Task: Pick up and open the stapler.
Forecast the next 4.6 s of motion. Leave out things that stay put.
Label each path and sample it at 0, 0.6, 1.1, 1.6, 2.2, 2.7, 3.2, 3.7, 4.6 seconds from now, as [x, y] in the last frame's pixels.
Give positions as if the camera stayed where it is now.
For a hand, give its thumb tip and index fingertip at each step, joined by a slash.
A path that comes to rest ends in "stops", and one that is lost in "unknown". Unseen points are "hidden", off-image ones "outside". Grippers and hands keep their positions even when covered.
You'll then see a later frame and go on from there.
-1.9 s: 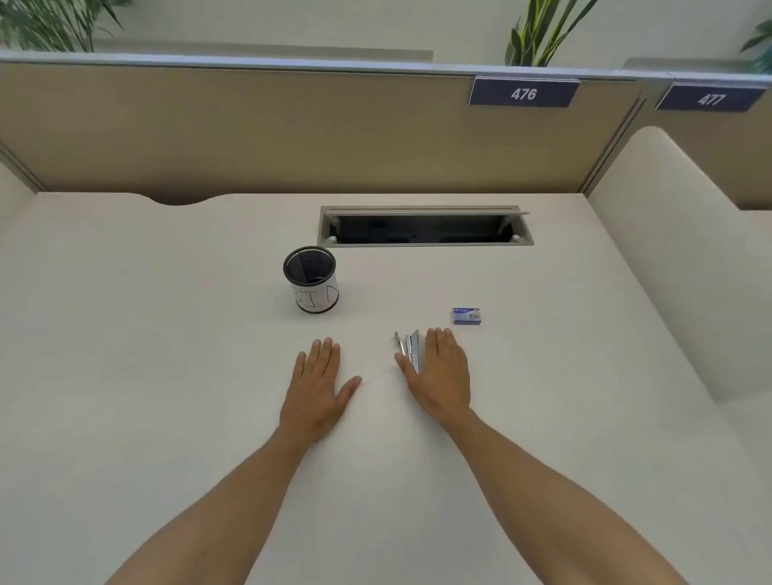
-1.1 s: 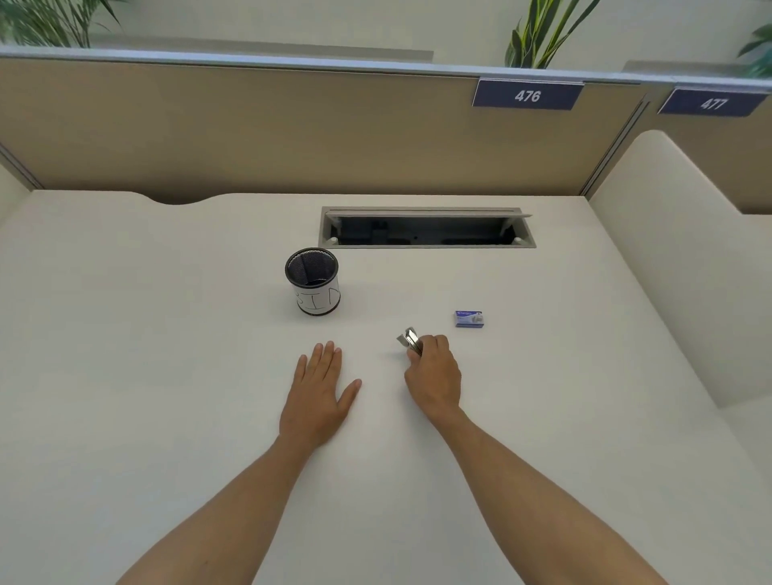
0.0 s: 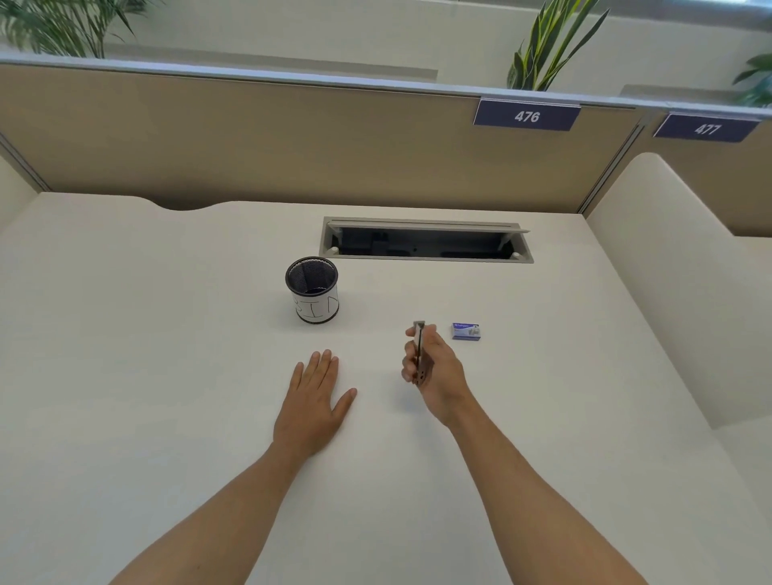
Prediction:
small metal stapler: [419, 351] [432, 348] [413, 368] [400, 366] [393, 383] [388, 381] [408, 390] stops
left hand: [349, 389]/[332, 354] [349, 390]/[332, 356] [360, 393]/[352, 376] [391, 352]/[403, 364] [346, 350]/[373, 357] [342, 338]/[363, 343] [384, 336]/[403, 353] [395, 351]/[390, 336] [400, 362]/[404, 358]
right hand: [426, 325]/[406, 337] [444, 321]/[417, 334] [415, 343]/[397, 354] [401, 352]/[390, 361] [435, 349]/[419, 355] [407, 374]/[392, 377] [399, 358]/[388, 371] [399, 361]/[384, 371] [405, 367]/[391, 366]

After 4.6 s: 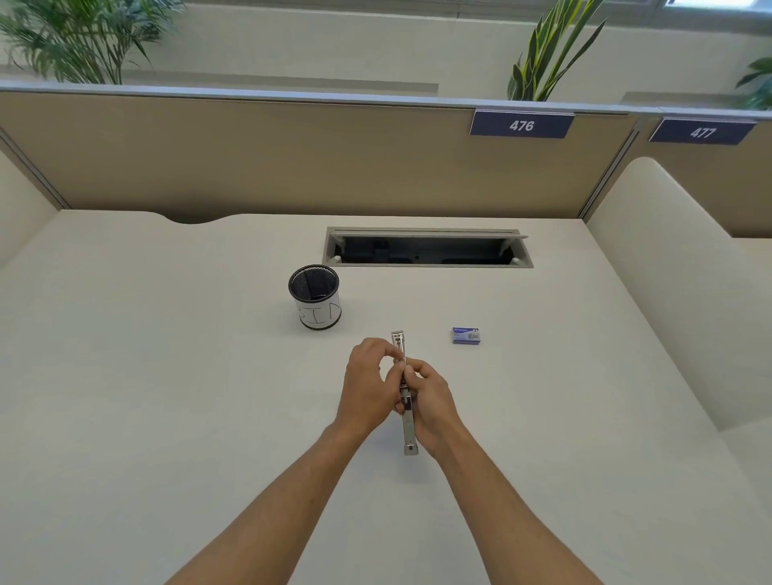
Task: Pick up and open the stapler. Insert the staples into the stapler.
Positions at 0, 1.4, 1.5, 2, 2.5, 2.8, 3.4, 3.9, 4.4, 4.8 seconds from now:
small metal stapler: [405, 393] [411, 397] [411, 396] [411, 391] [409, 391] [408, 387] [407, 392] [409, 386] [388, 342] [395, 332]
left hand: [398, 364]/[402, 360] [399, 362]/[398, 344] [399, 363]/[398, 344] [400, 357]/[398, 335] [396, 355]/[396, 341] [399, 355]/[401, 344] [400, 359]/[398, 359] [388, 360]/[390, 357] [371, 348]/[386, 342] [372, 349]/[392, 340]
right hand: [404, 369]/[390, 368] [406, 369]/[394, 370] [409, 369]/[395, 368] [407, 364]/[392, 361] [404, 365]/[389, 362] [403, 361]/[389, 358] [403, 367]/[389, 363] [405, 362]/[394, 358] [397, 353]/[386, 336] [406, 336]/[396, 327]

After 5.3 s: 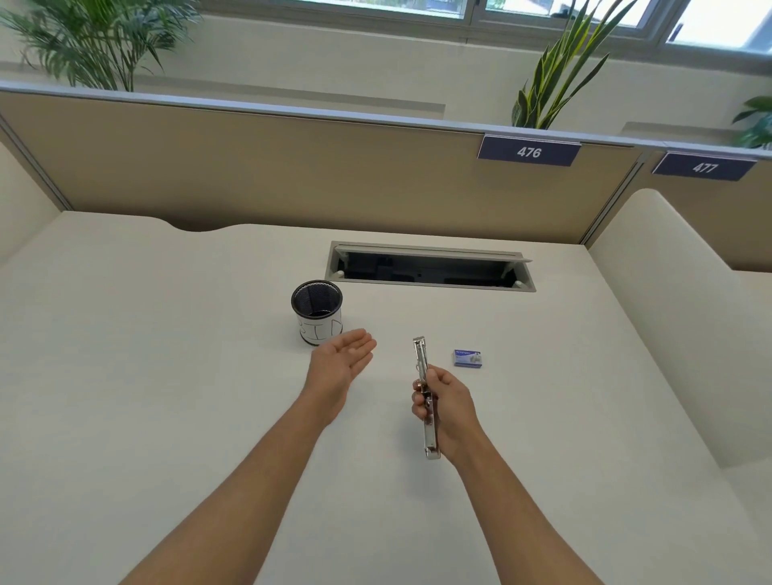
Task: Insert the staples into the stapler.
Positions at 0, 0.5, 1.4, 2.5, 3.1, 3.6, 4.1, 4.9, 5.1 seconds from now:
small metal stapler: [427, 397] [415, 407] [411, 404] [402, 406] [402, 413] stops
small blue staple box: [468, 358] [468, 358] [468, 358] [462, 361] [419, 370] [423, 373] [432, 375] stops
left hand: [357, 354]/[365, 336] [314, 292]/[323, 269] [405, 394]/[414, 386] [408, 390]/[400, 365] [406, 378]/[409, 357] [407, 384]/[411, 360] [405, 387]/[406, 363] [417, 371]/[415, 370] [415, 372]/[412, 373]
right hand: [426, 373]/[418, 374] [414, 381]/[406, 385] [411, 381]/[399, 383] [470, 373]/[463, 356] [416, 378]/[423, 355] [431, 375]/[433, 374] [442, 368]/[440, 373] [427, 375]/[437, 375] [425, 378]/[435, 377]

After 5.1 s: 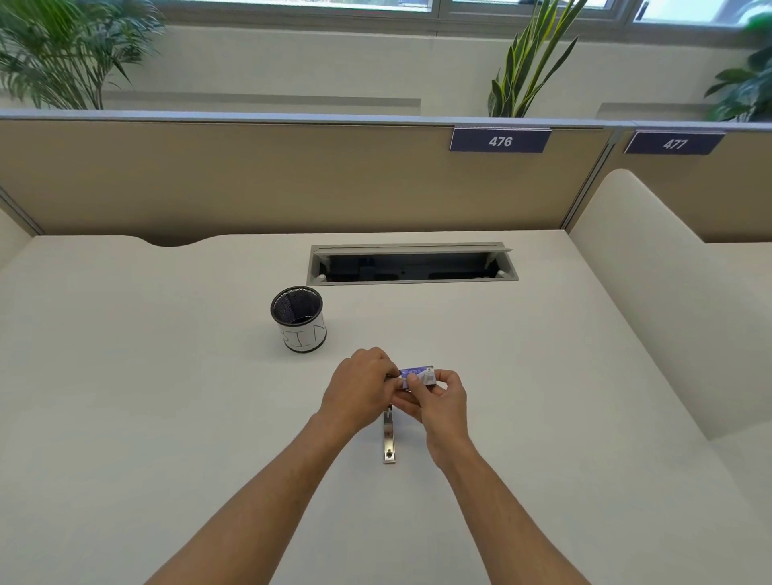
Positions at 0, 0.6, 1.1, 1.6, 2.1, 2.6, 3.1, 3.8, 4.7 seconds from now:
small blue staple box: [417, 378] [416, 384] [424, 389] [428, 390] [420, 390] [414, 391] [407, 391] [435, 376] [448, 335]
strip of staples: hidden hidden [357, 380] hidden hidden hidden hidden [359, 399] [356, 396]
left hand: [398, 371]/[397, 372] [391, 382]/[381, 385] [357, 378]/[350, 393] [361, 390]/[350, 410] [388, 393]/[386, 388] [400, 393]/[399, 387] [402, 395]/[404, 381] [387, 397]/[383, 379] [361, 400]/[357, 391]
right hand: [409, 376]/[420, 375] [410, 383]/[421, 382] [423, 385]/[434, 385] [427, 385]/[438, 387] [419, 387]/[428, 386] [408, 389]/[424, 380] [407, 395]/[404, 376] [432, 390]/[433, 369] [459, 350]/[453, 330]

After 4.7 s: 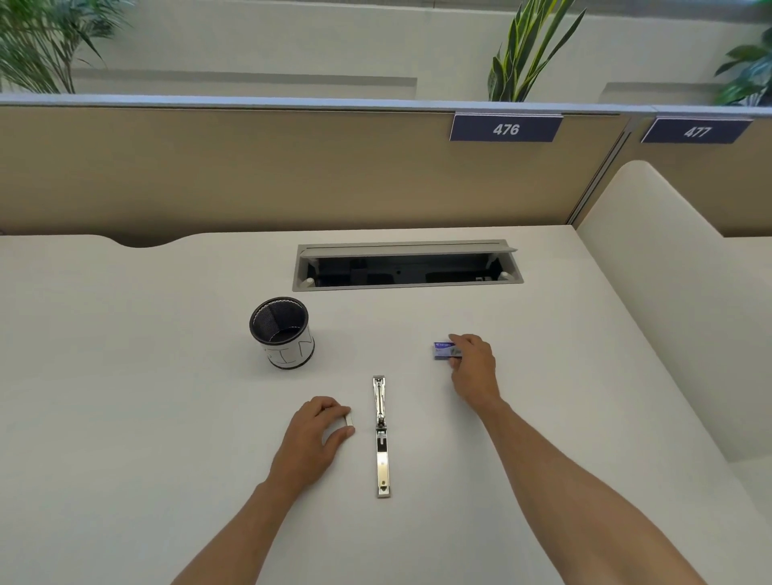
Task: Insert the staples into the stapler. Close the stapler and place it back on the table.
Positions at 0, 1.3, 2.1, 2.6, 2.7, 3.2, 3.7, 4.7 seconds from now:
small metal stapler: [381, 435] [389, 411] [392, 413] [391, 412] [391, 413] [391, 413] [386, 416] [389, 439]
strip of staples: [346, 421] [355, 414] [374, 396] [374, 394] [374, 394] hidden hidden hidden
left hand: [352, 426]/[347, 413] [370, 415]/[364, 407] [381, 396]/[379, 389] [382, 394]/[380, 392] [382, 395]/[381, 395] [384, 398]/[356, 363] [373, 403]/[371, 388] [361, 395]/[365, 380]
right hand: [459, 364]/[453, 340] [389, 417]/[395, 419] [385, 416]/[388, 415] [384, 414]/[387, 412] [383, 415]/[387, 413] [385, 415]/[388, 415] [379, 422]/[384, 422] [378, 421]/[379, 427]

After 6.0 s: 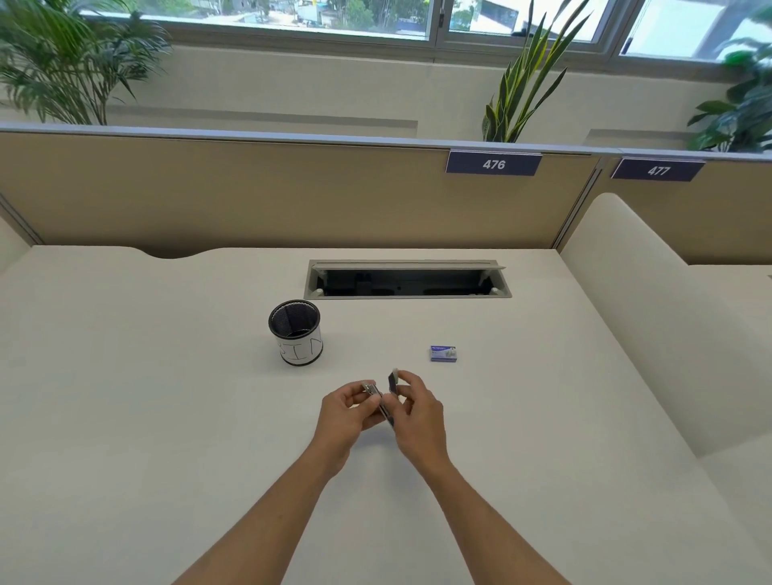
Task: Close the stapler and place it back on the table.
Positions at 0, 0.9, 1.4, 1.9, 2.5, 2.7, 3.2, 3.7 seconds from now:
small metal stapler: [386, 402] [401, 397] [402, 401] [402, 402] [400, 403] [400, 404] [402, 406] [409, 402]
left hand: [378, 398]/[378, 389] [365, 435]/[355, 409] stops
right hand: [385, 395]/[394, 370] [388, 405]/[395, 398] [394, 407]/[400, 400] [396, 408]/[403, 403] [394, 409]/[403, 405] [393, 409]/[402, 405] [393, 413]/[402, 400] [401, 405]/[415, 405]

